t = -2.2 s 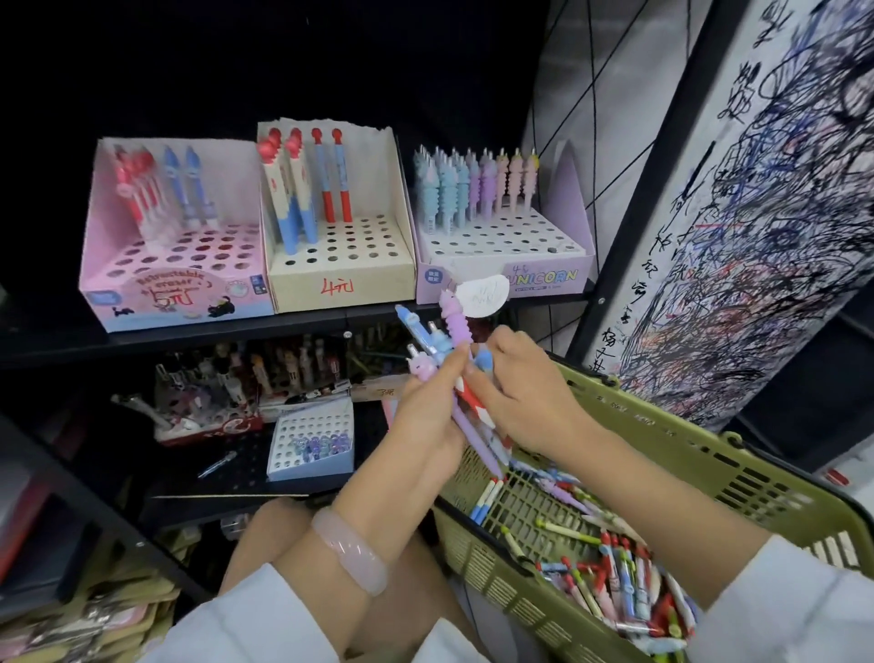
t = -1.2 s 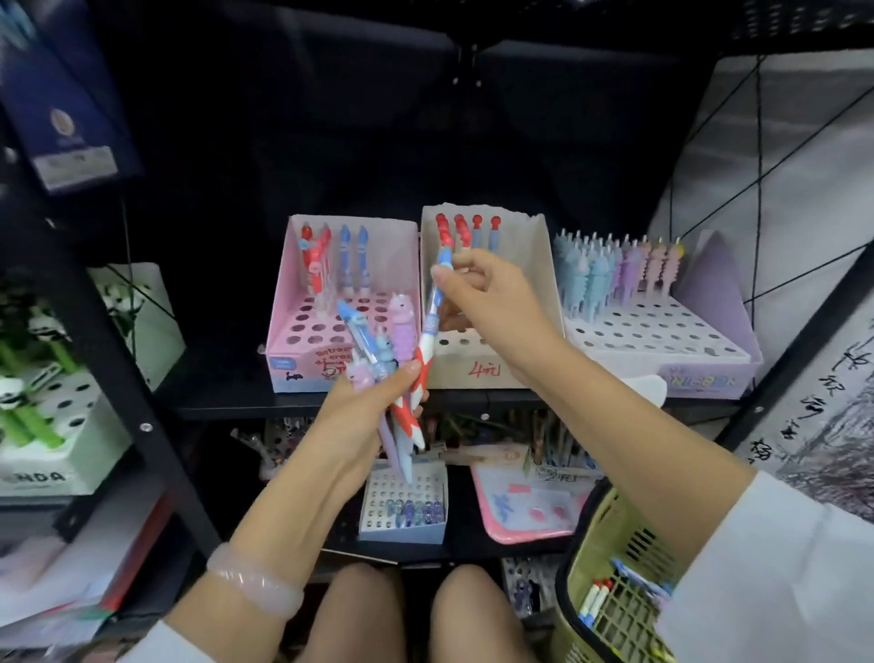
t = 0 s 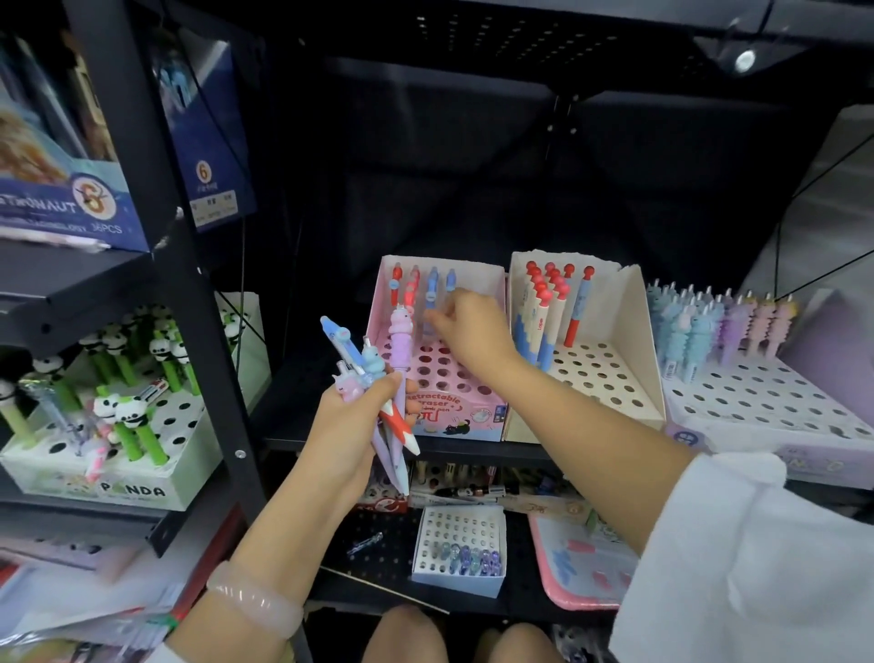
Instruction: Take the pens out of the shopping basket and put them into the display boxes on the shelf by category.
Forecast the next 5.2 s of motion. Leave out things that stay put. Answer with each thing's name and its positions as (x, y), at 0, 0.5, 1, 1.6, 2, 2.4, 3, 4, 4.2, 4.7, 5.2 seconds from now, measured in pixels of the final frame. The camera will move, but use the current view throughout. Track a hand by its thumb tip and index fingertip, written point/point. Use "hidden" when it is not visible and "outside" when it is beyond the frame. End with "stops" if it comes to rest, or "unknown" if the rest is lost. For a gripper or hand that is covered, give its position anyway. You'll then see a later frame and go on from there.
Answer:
purple unicorn pen: (400, 358) (554, 349) (794, 314) (720, 340) (729, 341) stops
light blue unicorn pen: (386, 417) (522, 422) (665, 406) (668, 405) (671, 404) (756, 323) (729, 337) (716, 347) stops
blue, white and red pen: (369, 381) (510, 386) (661, 372) (654, 379) (647, 377) (603, 381) (616, 385) (507, 306) (475, 272) (450, 307) (450, 301)
purple unicorn pen: (369, 424) (486, 425) (610, 396) (607, 410) (602, 407) (567, 427) (566, 424) (456, 409) (403, 418) (384, 397) (439, 382)
left hand: (390, 375)/(404, 387) (531, 372)/(548, 384) (672, 357)/(716, 383) (673, 363)/(679, 360) (674, 359)/(684, 357) (616, 365)/(628, 380) (629, 362)/(634, 374) (493, 329)/(498, 347) (428, 353)/(429, 363) (392, 348)/(409, 347) (442, 342)/(448, 323)
right hand: (430, 305)/(442, 319) (554, 324)/(549, 332) (810, 298)/(818, 302) (720, 347)/(727, 344) (674, 349)/(665, 359) (796, 270)/(792, 285) (735, 304)/(750, 303) (519, 252)/(517, 257) (486, 228)/(490, 225) (462, 288)/(459, 289) (444, 330)/(444, 355)

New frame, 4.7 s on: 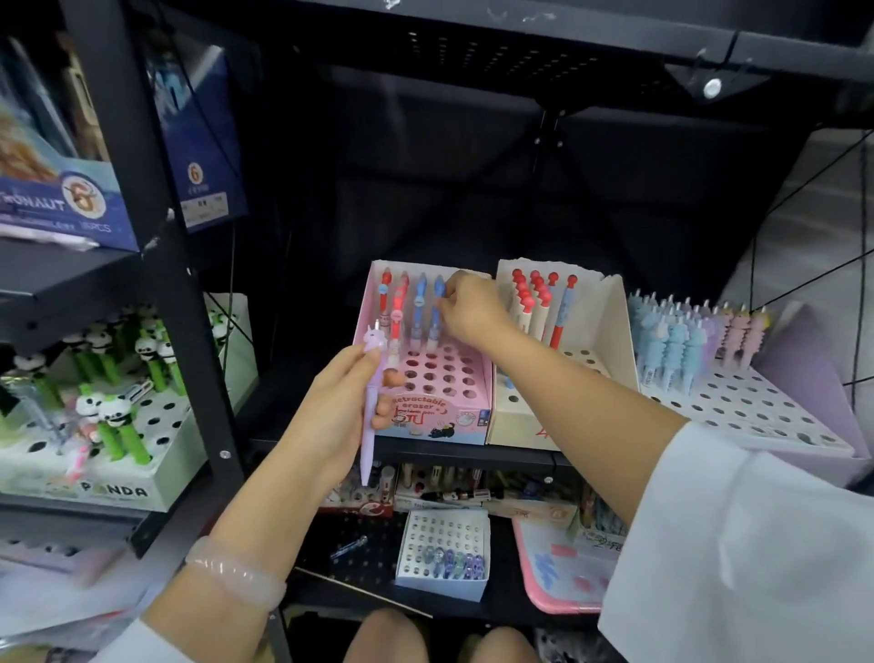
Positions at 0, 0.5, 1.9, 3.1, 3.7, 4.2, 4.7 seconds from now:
purple unicorn pen: (370, 399) (426, 385) (720, 353) stops
green and cream pen: hidden hidden hidden hidden hidden (815, 607) (859, 647)
left hand: (378, 351)/(394, 350) (428, 346)/(434, 327) (732, 408)/(765, 396) outside outside outside outside
right hand: (449, 293)/(446, 294) (429, 334)/(429, 358) (745, 365)/(735, 348) outside outside outside/(852, 658) outside/(812, 625)

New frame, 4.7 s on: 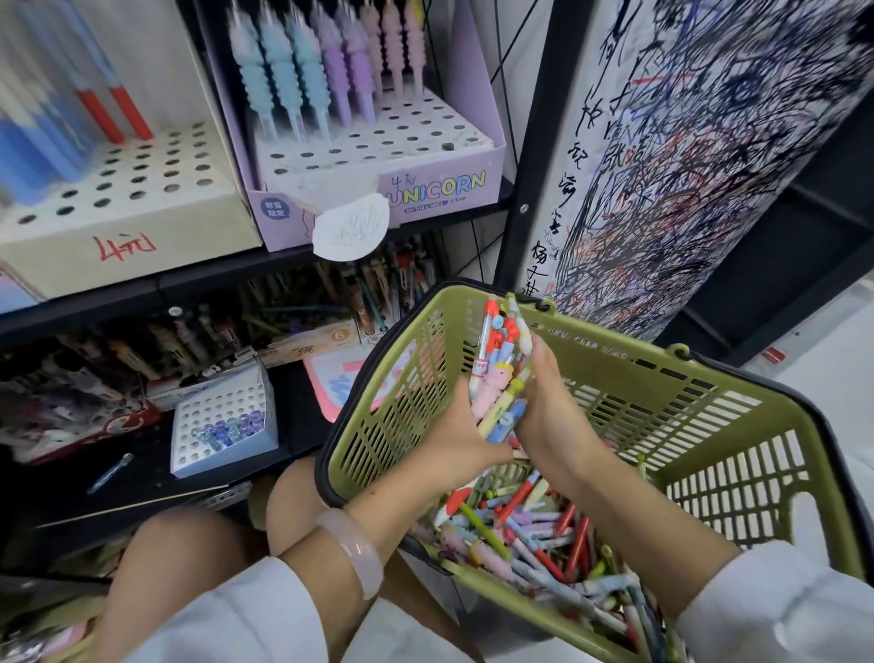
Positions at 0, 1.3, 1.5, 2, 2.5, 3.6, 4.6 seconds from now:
green and cream pen: (519, 332) (477, 390) (478, 402) (379, 347) outside outside outside
red and white pen: (490, 335) (442, 333) (456, 327) (347, 270) outside outside outside
blue, white and red pen: (500, 431) (453, 424) (453, 432) (353, 391) outside outside outside
green and cream pen: hidden (421, 334) (433, 332) (316, 269) outside outside outside
lime green ball-top pen: (500, 407) (432, 427) (430, 431) (326, 393) outside outside outside
pink unicorn pen: (489, 392) (406, 367) (410, 367) (294, 319) outside outside outside
left hand: (514, 450)/(500, 383) (475, 398)/(456, 367) (479, 407)/(462, 369) (381, 350)/(349, 309) outside outside outside
right hand: (529, 342)/(497, 332) (464, 459)/(480, 441) (468, 445)/(481, 450) (386, 253)/(375, 258) outside outside outside

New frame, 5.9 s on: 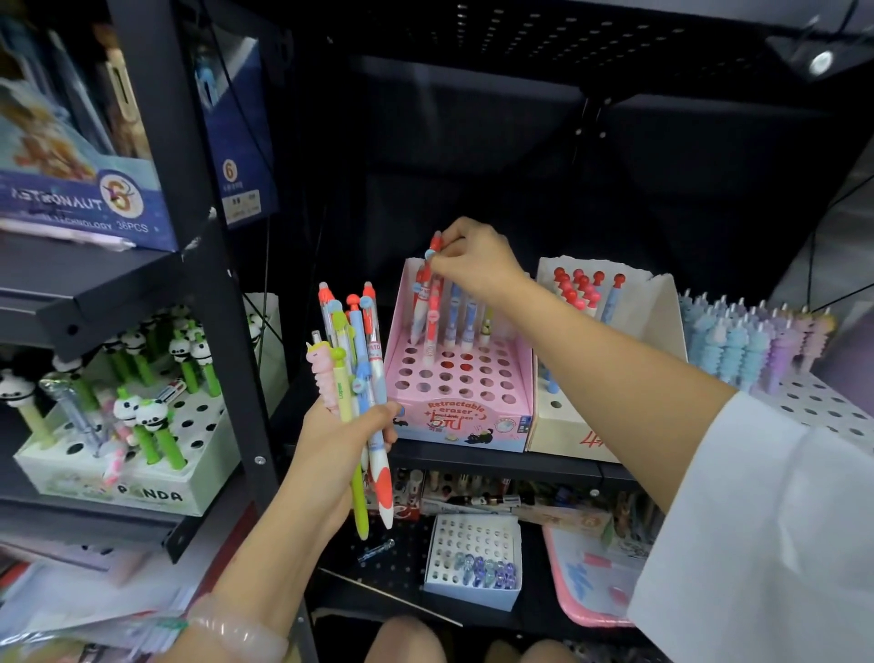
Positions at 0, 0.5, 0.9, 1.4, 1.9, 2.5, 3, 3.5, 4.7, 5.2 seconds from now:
red and white pen: (423, 287) (414, 302) hidden hidden hidden hidden hidden hidden hidden hidden
red and white pen: (373, 342) (383, 343) (390, 343) (425, 294) (416, 310) hidden hidden hidden hidden hidden
red and blue ball-top pen: (358, 339) (369, 341) (377, 339) (365, 345) (372, 347) (549, 279) (622, 300) (605, 297) (603, 318) (603, 318)
red and blue ball-top pen: hidden hidden hidden hidden hidden (454, 347) (532, 346) (531, 343) (646, 293) (618, 322)
blue, white and red pen: (374, 444) (383, 450) (387, 442) (377, 447) (380, 450) (460, 448) (533, 443) stops
green and cream pen: (344, 349) (354, 347) (360, 342) (348, 347) (355, 347) (442, 343) (521, 336) (520, 337) (521, 349) (519, 347)
red and white pen: (329, 321) (341, 321) (348, 313) (334, 320) (343, 320) (428, 319) (509, 317) (508, 319) (508, 329) (505, 326)
lime green ball-top pen: (351, 443) (360, 447) (366, 439) (353, 445) (356, 447) (439, 446) (513, 437) (513, 438) (517, 449) (513, 450)
pink unicorn pen: (325, 380) (335, 381) (341, 376) (329, 382) (333, 381) (420, 377) (499, 371) (498, 373) (500, 383) (496, 381)
left hand: (393, 404)/(387, 388) (403, 407)/(394, 388) (409, 402)/(402, 383) (398, 406)/(387, 383) (402, 408)/(391, 385) (485, 409)/(474, 405) (558, 407)/(546, 398) (559, 408)/(547, 397) (559, 413)/(550, 409) (555, 414)/(546, 410)
right hand: (430, 256)/(435, 247) (423, 282)/(432, 282) (379, 283)/(382, 291) (428, 248)/(429, 242) (416, 281)/(424, 266) (574, 211)/(571, 229) (635, 261)/(638, 266) (616, 255)/(623, 248) (652, 266)/(652, 274) (624, 310)/(628, 308)

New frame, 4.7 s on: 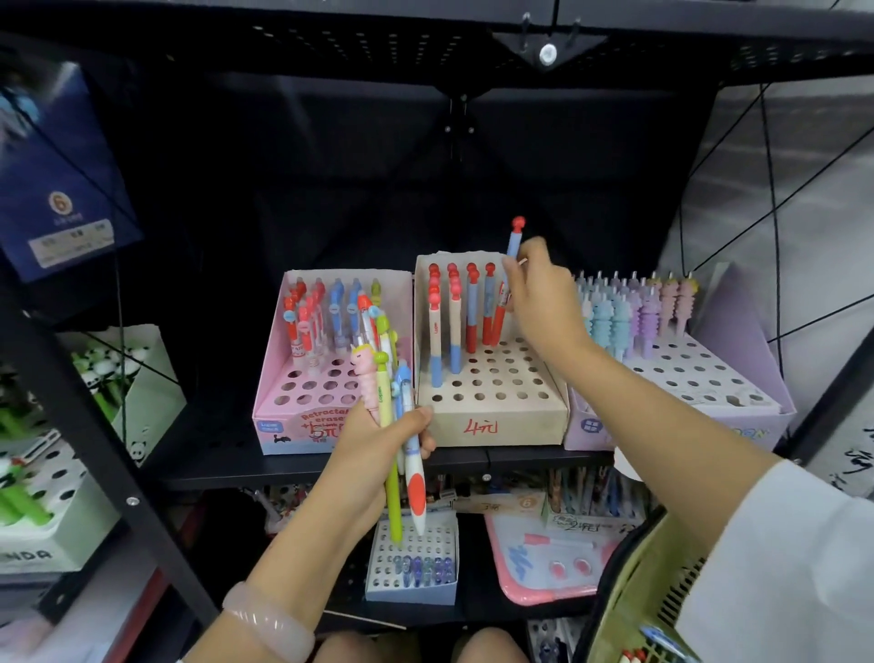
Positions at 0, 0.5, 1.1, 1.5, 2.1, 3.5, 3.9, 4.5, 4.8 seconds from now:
red and blue ball-top pen: (507, 279) (489, 310) stops
blue, white and red pen: (410, 446) (406, 447) (422, 422) (367, 339) (334, 299) (331, 321) stops
green and cream pen: (385, 349) (383, 348) (401, 380) (309, 379) (241, 407) (335, 399) (351, 394) (388, 294) (393, 301)
red and white pen: (369, 331) (366, 329) (360, 334) (257, 337) (184, 369) (298, 348) (307, 344) (257, 342) (268, 334)
lime green ball-top pen: (389, 448) (384, 450) (391, 455) (302, 450) (238, 479) (314, 475) (320, 465) (283, 453) (288, 446)
pink unicorn pen: (367, 385) (363, 385) (368, 388) (271, 389) (203, 422) (288, 402) (294, 393) (253, 392) (260, 386)
left hand: (429, 406)/(419, 404) (425, 408)/(416, 406) (425, 394)/(432, 391) (325, 382)/(333, 376) (257, 414)/(264, 421) (347, 405)/(358, 413) (350, 399)/(364, 414) (306, 397)/(308, 404) (310, 394)/(317, 395)
right hand: (506, 253)/(512, 260) (493, 297)/(497, 294) (427, 345)/(412, 353) (389, 269)/(383, 277) (337, 256)/(336, 243) (340, 350)/(325, 346) (366, 325)/(348, 337) (384, 252)/(395, 253) (389, 255)/(396, 257)

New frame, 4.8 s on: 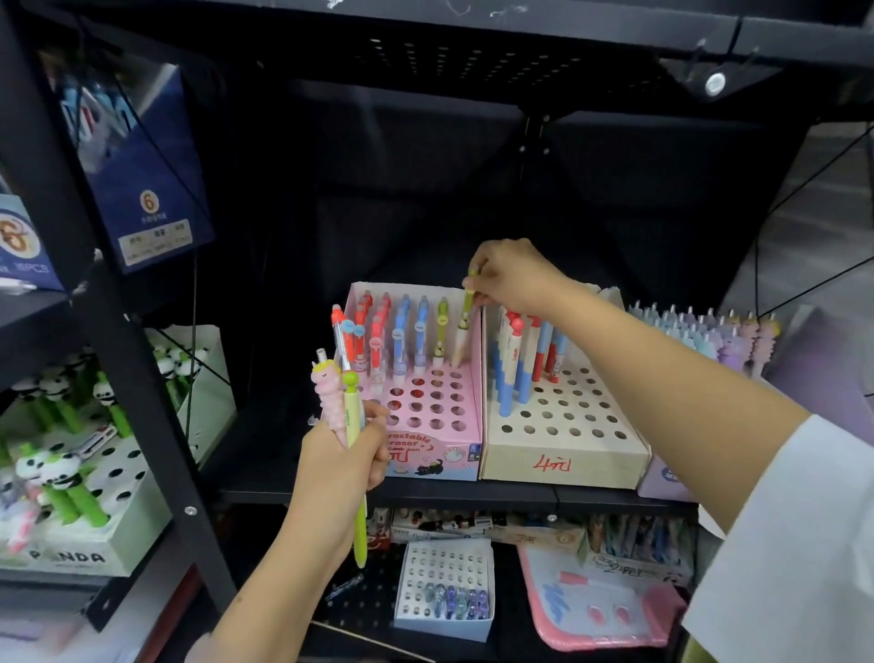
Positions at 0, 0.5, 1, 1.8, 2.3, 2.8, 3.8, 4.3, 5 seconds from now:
red and white pen: (343, 349) (364, 346) (400, 350) (369, 335) (355, 349) stops
lime green ball-top pen: (356, 469) (369, 470) (398, 478) (324, 495) (323, 487) (375, 447) (718, 345) (594, 317) (578, 335)
pink unicorn pen: (332, 403) (348, 404) (380, 408) (288, 421) (296, 417) (340, 431) (609, 372) (526, 371) (527, 378)
left hand: (380, 414)/(389, 417) (391, 418)/(401, 418) (420, 429)/(436, 423) (316, 413)/(323, 427) (318, 423)/(333, 432) (354, 403)/(369, 401) (603, 399)/(632, 399) (525, 399)/(538, 393) (527, 407)/(535, 395)
right hand: (463, 275)/(468, 277) (459, 295)/(471, 309) (423, 292)/(412, 305) (368, 299)/(378, 297) (344, 336)/(362, 312) (366, 373)/(364, 388) (744, 305)/(747, 304) (605, 283)/(616, 276) (588, 321)/(588, 323)

